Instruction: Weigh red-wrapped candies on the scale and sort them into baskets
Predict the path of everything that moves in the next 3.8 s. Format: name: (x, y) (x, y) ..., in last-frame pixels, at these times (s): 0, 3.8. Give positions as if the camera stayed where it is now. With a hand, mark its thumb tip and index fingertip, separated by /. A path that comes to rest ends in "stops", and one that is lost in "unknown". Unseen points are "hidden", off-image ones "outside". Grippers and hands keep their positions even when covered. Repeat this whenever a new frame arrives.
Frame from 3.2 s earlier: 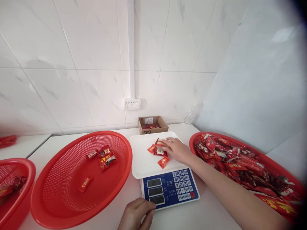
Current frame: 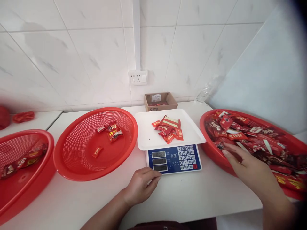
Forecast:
left hand: (157, 178)/(163, 177) (152, 126)/(151, 117)
right hand: (224, 150)/(222, 145) (218, 154)/(214, 146)

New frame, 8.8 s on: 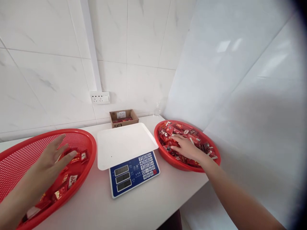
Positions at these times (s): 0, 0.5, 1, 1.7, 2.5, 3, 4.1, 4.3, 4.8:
dark red candy with white print: hidden (165, 131) (134, 137) (115, 139) stops
small orange-red candy: hidden hidden (144, 135) (123, 136) stops
plain red packet: hidden hidden hidden hidden (191, 143) (150, 139) (136, 137) stops
right hand: (173, 145)/(171, 137) (168, 135)/(165, 129) (143, 138)/(140, 130) (156, 134)/(153, 126) (189, 145)/(184, 142) (148, 133)/(149, 128) unknown

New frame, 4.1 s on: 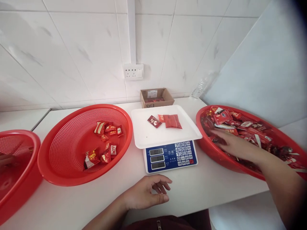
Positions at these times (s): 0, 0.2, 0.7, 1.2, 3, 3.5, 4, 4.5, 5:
red packet with black and white lettering: hidden hidden (238, 132) (220, 130) (161, 127) stops

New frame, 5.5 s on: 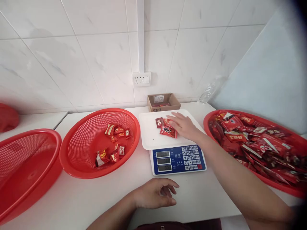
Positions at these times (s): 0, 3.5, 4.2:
red packet with black and white lettering: (168, 131) (168, 131) (132, 118)
left hand: (177, 206)/(180, 189) (159, 133)/(156, 121) (134, 121)/(136, 115)

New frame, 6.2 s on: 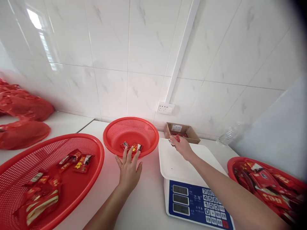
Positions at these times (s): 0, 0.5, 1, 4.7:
left hand: (138, 161)/(139, 152) (138, 162)/(140, 153) (137, 161)/(139, 152) (156, 178)/(155, 174)
right hand: (170, 136)/(171, 143) (130, 141)/(132, 146) (125, 154)/(121, 153) (298, 173)/(289, 172)

